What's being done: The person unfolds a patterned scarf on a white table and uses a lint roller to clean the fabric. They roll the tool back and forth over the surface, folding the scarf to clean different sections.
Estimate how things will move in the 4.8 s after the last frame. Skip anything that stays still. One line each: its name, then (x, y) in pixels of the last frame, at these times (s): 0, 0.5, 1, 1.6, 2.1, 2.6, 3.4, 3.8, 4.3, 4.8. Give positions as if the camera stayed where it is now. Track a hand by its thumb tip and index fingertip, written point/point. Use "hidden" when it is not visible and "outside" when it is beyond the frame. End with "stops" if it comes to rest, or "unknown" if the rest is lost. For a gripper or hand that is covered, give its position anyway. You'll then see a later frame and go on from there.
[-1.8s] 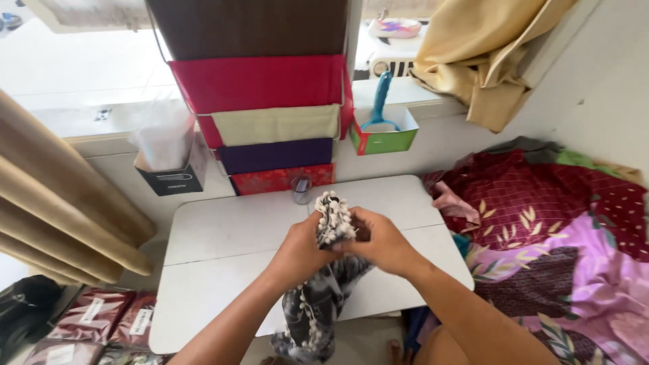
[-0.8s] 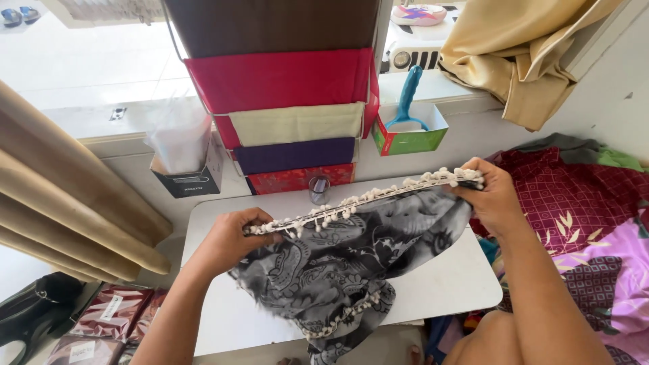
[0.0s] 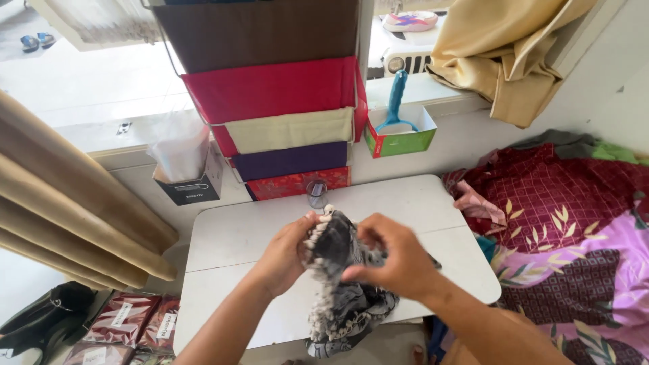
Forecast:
black and grey patterned scarf: (343, 294) (361, 283) (364, 261) (333, 267) (344, 306) (346, 292) (362, 272) (350, 260) (333, 296) (310, 266)
left hand: (312, 216)/(329, 221) (345, 229)/(342, 216) (321, 224)/(324, 217) (163, 242)/(157, 237) (378, 271)/(360, 215) (369, 247)/(370, 239) (316, 265)/(310, 261) (243, 243)/(244, 223) (352, 246)/(350, 230) (240, 191)/(253, 189)
right hand: (343, 267)/(363, 234) (363, 240)/(366, 246) (427, 187)/(420, 189) (598, 162)/(588, 165) (391, 251)/(379, 241) (392, 245)/(395, 240) (531, 156)/(539, 158) (560, 158)/(569, 150) (357, 236)/(359, 219) (390, 252)/(381, 250)

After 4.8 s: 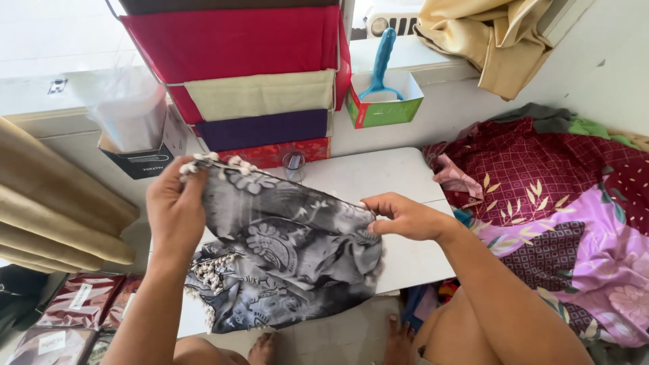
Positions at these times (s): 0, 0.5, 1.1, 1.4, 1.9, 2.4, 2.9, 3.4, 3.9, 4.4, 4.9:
black and grey patterned scarf: (284, 248) (274, 249) (263, 253) (274, 253) (296, 241) (298, 239) (303, 274) (332, 260) (346, 258) (309, 287) (321, 277)
left hand: (199, 167)/(215, 165) (113, 167)/(124, 160) (41, 189)/(47, 186) (55, 189)/(63, 189) (118, 195)/(113, 182) (213, 187)/(216, 185) (328, 216)/(319, 207) (316, 252)/(304, 250) (281, 247)/(275, 250) (325, 263)/(329, 248) (295, 266)/(298, 256)
right hand: (370, 230)/(360, 228) (383, 233)/(393, 229) (413, 202)/(412, 187) (423, 191)/(437, 148) (479, 161)/(485, 131) (466, 145)/(485, 127) (332, 218)/(335, 214) (453, 155)/(455, 151) (533, 138)/(532, 137) (336, 256)/(328, 219) (376, 229)/(382, 224)

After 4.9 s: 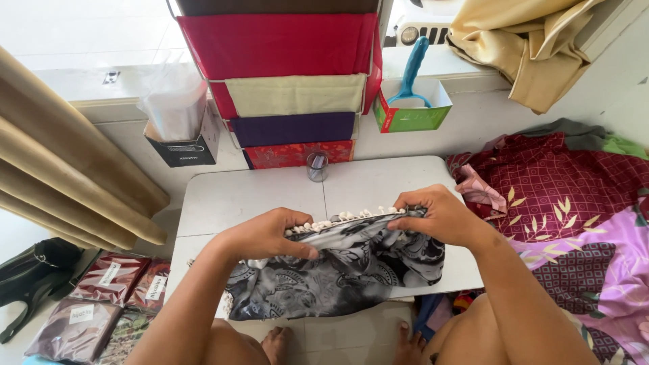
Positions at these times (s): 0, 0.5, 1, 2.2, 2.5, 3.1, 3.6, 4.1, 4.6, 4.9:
black and grey patterned scarf: (335, 269) (339, 260) (337, 259) (336, 228) (336, 214) (345, 215) (341, 224) (330, 252) (348, 257) (343, 255)
left hand: (310, 256)/(314, 247) (300, 232)/(302, 241) (295, 223)/(298, 221) (212, 181)/(222, 165) (173, 157)/(175, 153) (199, 219)/(213, 210) (192, 178)/(206, 198) (315, 204)/(303, 234) (331, 257)/(331, 241) (331, 229)/(331, 238)
right hand: (391, 227)/(397, 223) (407, 211)/(412, 210) (407, 208)/(413, 208) (455, 176)/(464, 162) (499, 150)/(505, 144) (513, 158)/(520, 156) (486, 185)/(489, 188) (337, 265)/(332, 216) (345, 229)/(348, 242) (348, 221)/(343, 237)

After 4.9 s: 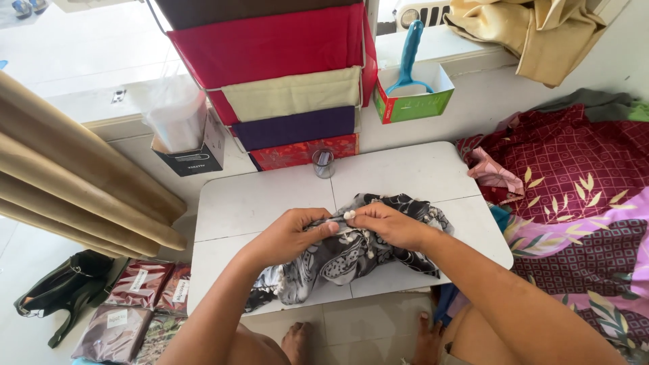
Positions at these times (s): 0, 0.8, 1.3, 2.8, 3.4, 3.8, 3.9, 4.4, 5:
black and grey patterned scarf: (350, 251) (346, 254) (344, 254) (343, 210) (342, 239) stops
left hand: (335, 227)/(336, 236) (337, 225)/(330, 239) (321, 210)/(325, 211) (152, 185)/(162, 178) (316, 205)/(318, 209) (333, 214)/(336, 216) (335, 216)/(337, 215) (339, 215)/(329, 216) (287, 194)/(293, 191)
right hand: (354, 217)/(349, 234) (345, 234)/(366, 245) (357, 235)/(359, 227) (600, 123)/(595, 120) (344, 212)/(349, 204) (337, 209)/(342, 206) (337, 207)/(342, 205) (353, 195)/(336, 207) (356, 345)/(355, 303)

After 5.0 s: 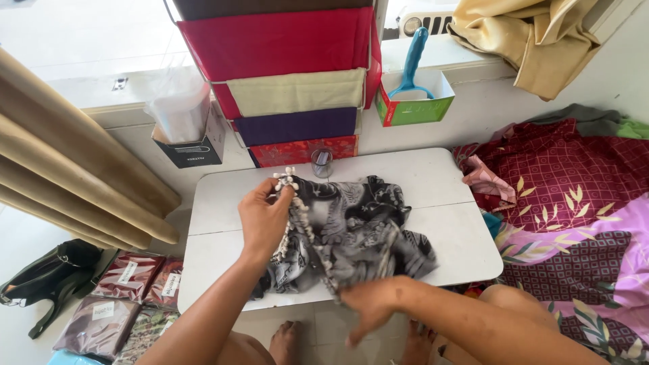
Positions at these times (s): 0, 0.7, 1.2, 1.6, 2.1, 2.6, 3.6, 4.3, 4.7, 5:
black and grey patterned scarf: (340, 235) (358, 261) (355, 257) (340, 269) (272, 253) (298, 246) (361, 324) (347, 284) (347, 262) (341, 251)
left hand: (288, 188)/(293, 186) (301, 280)/(309, 265) (291, 279)/(298, 262) (258, 260)/(266, 243) (72, 211)/(63, 209) (106, 201)/(111, 194) (132, 279)/(156, 266) (176, 273)/(192, 275) (204, 207)/(204, 198) (225, 189)/(226, 184)
right hand: (350, 340)/(349, 300) (355, 247)/(338, 244) (341, 281)/(340, 254) (350, 256)/(358, 254) (377, 271)/(396, 233) (459, 227)/(469, 196) (623, 265)/(602, 283) (532, 267)/(535, 256) (480, 179)/(483, 165) (437, 166)/(438, 156)

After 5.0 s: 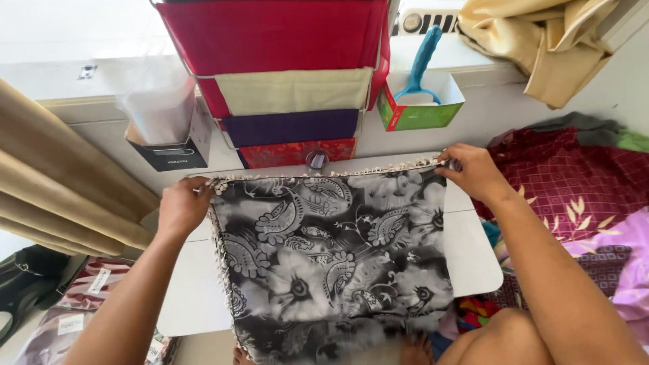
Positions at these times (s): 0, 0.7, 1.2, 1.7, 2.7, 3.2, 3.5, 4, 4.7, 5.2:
black and grey patterned scarf: (335, 259) (332, 241) (334, 248) (336, 252) (330, 254) stops
blue lint roller: (416, 76) (416, 76) (416, 76) (416, 76) (416, 76) (421, 89) (437, 71) (421, 253) (409, 210) (362, 197)
left hand: (208, 191)/(209, 185) (243, 196)/(237, 174) (282, 241)/(266, 206) (280, 240)/(262, 204) (263, 233)/(263, 212) (257, 265)/(256, 246) (266, 282)/(269, 256) (254, 295)/(252, 266) (255, 274)/(248, 257) (252, 274)/(249, 242)
right hand: (438, 171)/(439, 162) (390, 181)/(397, 158) (376, 218)/(384, 184) (376, 212)/(384, 178) (425, 54)/outside (434, 91)/(447, 81) (454, 104)/(459, 74) (444, 260)/(448, 256) (426, 212)/(426, 203) (389, 201)/(373, 189)

